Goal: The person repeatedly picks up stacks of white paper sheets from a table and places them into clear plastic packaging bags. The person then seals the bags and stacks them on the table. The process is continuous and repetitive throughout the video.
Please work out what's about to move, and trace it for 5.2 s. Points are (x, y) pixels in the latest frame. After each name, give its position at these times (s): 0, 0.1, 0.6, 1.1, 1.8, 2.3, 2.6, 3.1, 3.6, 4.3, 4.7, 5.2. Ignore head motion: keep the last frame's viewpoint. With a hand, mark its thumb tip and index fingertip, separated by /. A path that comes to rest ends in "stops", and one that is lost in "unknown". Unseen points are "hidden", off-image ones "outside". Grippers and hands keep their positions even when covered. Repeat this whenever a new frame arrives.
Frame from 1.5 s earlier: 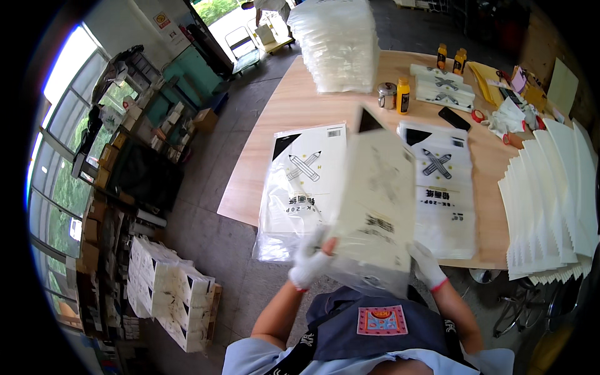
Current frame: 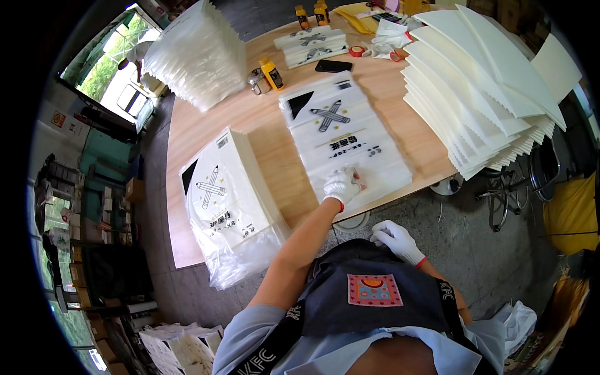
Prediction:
clear printed plastic bag: (341, 139) (341, 138) (342, 137) (342, 135) (349, 147) (368, 136) (427, 131) (427, 146) (427, 146) (361, 142) (367, 162) (327, 138)
bundle of white paper sheets: (511, 61) (511, 61) (511, 61) (511, 61) (511, 61) (511, 61) (511, 61) (520, 65) (474, 114) (399, 192) (392, 197) (349, 172)
left hand: (361, 186)/(354, 179) (361, 183)/(354, 179) (350, 169)/(346, 155) (353, 178)/(354, 177) (345, 137)/(343, 129) (355, 151)/(353, 127) (359, 128)/(358, 89) (448, 134)/(449, 117) (416, 90)/(425, 95) (352, 164)/(349, 136) (394, 226)/(402, 225) (357, 190)/(359, 181)
right hand: (376, 233)/(375, 232) (377, 233)/(375, 232) (374, 225)/(372, 223) (373, 223)/(371, 223) (382, 179)/(388, 192) (360, 169)/(355, 154) (504, 97)/(499, 81) (511, 78)/(511, 74) (540, 141)/(546, 118) (442, 232)/(448, 226) (411, 195)/(404, 193) (373, 191)/(374, 172)

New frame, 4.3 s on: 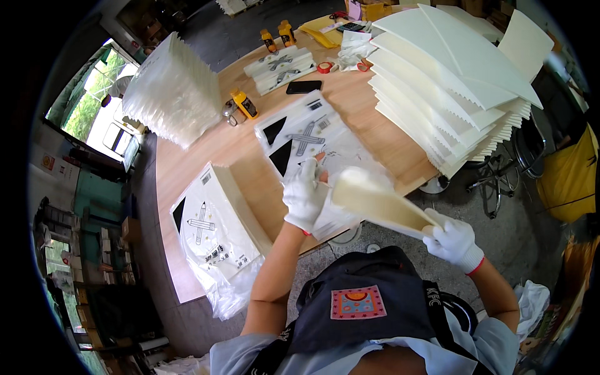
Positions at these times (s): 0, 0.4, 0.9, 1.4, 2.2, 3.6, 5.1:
clear printed plastic bag: (328, 167) (341, 182) (299, 165) (310, 184) (311, 202) (318, 202) (206, 236)
bundle of white paper sheets: (380, 204) (375, 209) (327, 192) (328, 210) (315, 200) (321, 201) (206, 236)
left hand: (329, 184)/(322, 158) (379, 238)/(386, 236) (340, 208)/(340, 199) (295, 240)/(293, 245) (286, 265)/(280, 267) (308, 239)/(303, 227) (349, 194)/(345, 192)
right hand: (429, 236)/(434, 229) (394, 204)/(387, 203) (355, 206)/(353, 188) (376, 211)/(384, 212) (366, 213)/(357, 213) (383, 226)/(374, 222) (368, 241)/(365, 239)

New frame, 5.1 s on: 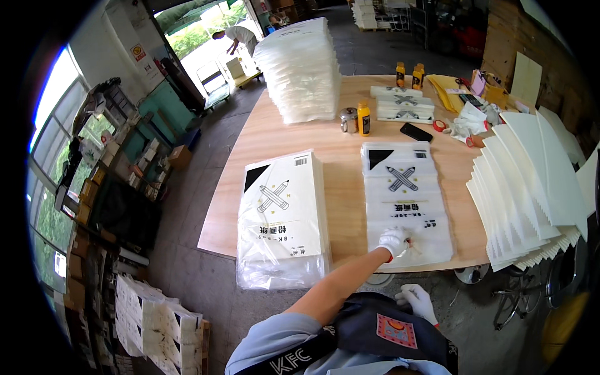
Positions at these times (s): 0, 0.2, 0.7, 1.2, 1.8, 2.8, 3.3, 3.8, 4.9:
clear printed plastic bag: (405, 200) (404, 201) (402, 204) (410, 205) (441, 215) (419, 230) (419, 230) (410, 204) (391, 199)
bundle of white paper sheets: (559, 167) (559, 167) (559, 167) (559, 167) (563, 175) (506, 219) (469, 233) (419, 246) (390, 239)
left hand: (410, 244)/(407, 241) (409, 237)/(407, 236) (402, 189)/(403, 190) (419, 198)/(425, 188) (431, 192)/(434, 166) (472, 195)/(479, 187) (418, 231)/(423, 200) (412, 284)/(421, 278) (355, 235)/(349, 237)
right hand: (406, 291)/(403, 288) (412, 284)/(409, 283) (420, 229)/(419, 232) (399, 215)/(403, 209) (545, 201)/(547, 185) (554, 250)/(559, 231) (465, 278)/(471, 270) (441, 259)/(437, 256) (429, 243)/(434, 246)

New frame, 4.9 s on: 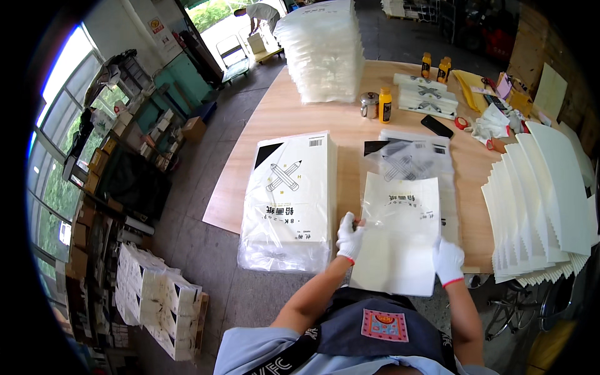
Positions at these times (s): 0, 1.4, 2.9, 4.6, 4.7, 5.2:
clear printed plastic bag: (405, 192) (403, 228) (291, 192) stops
bundle of white paper sheets: (398, 232) (403, 228) (291, 192) stops
clear printed plastic bag: hidden (418, 165) (418, 165) (419, 194) stops
left hand: (364, 224)/(358, 226) (346, 285)/(340, 281) (261, 230)/(252, 215) (428, 207)/(431, 204) (427, 201)/(430, 196) (451, 222)/(457, 218)
right hand: (438, 243)/(442, 247) (432, 277)/(425, 276) (321, 245)/(320, 245) (441, 219)/(434, 221) (440, 223)/(434, 226) (431, 214)/(434, 215)

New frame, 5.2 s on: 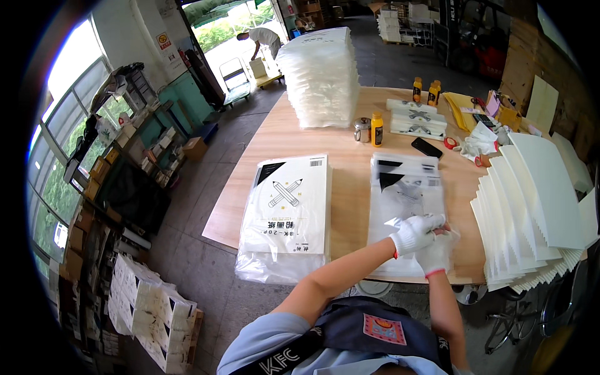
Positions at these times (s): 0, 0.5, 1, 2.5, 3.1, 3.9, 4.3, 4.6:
clear printed plastic bag: (409, 211) (434, 218) (437, 227) (421, 223) (423, 215) (404, 228) (399, 254) (402, 253)
bundle of white paper sheets: (549, 187) (549, 187) (554, 191) (451, 277) (419, 236) (401, 255) stops
left hand: (439, 232)/(445, 228) (421, 228)/(428, 199) (479, 238)/(488, 221) (439, 222)/(449, 212) (429, 278)/(444, 276) (363, 272)/(360, 262) (340, 302)/(338, 301) (347, 301)/(348, 299)
right hand: (421, 228)/(424, 229) (433, 263)/(433, 253) (550, 245)/(551, 233) (451, 325)/(460, 321) (412, 258)/(417, 253) (432, 272)/(438, 269) (417, 324)/(422, 324) (410, 323)/(412, 320)

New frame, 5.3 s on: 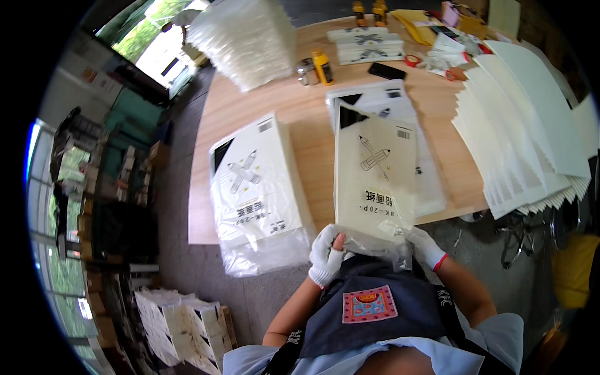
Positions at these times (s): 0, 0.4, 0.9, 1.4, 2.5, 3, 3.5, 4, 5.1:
clear printed plastic bag: (375, 183) (248, 190) (260, 176) (248, 187) stops
bundle of white paper sheets: (375, 183) (248, 190) (260, 176) (248, 187) stops
clear printed plastic bag: (389, 111) (389, 111) (389, 111) (389, 111) (399, 159) (401, 157) (401, 148) (384, 160) (399, 165)
left hand: (339, 236)/(339, 240) (216, 249)/(217, 252) (230, 195)/(229, 197) (262, 238)/(239, 223) (392, 190)/(387, 188) (378, 145)/(379, 147) (394, 163)/(395, 158) (403, 186)/(405, 187) (393, 167)/(398, 160)
right hand: (404, 229)/(396, 226) (294, 212)/(298, 219) (283, 170)/(297, 150) (295, 251)/(280, 236) (392, 254)/(390, 247) (397, 175)/(395, 178) (405, 173)/(402, 166) (417, 186)/(417, 188) (413, 201)/(414, 204)

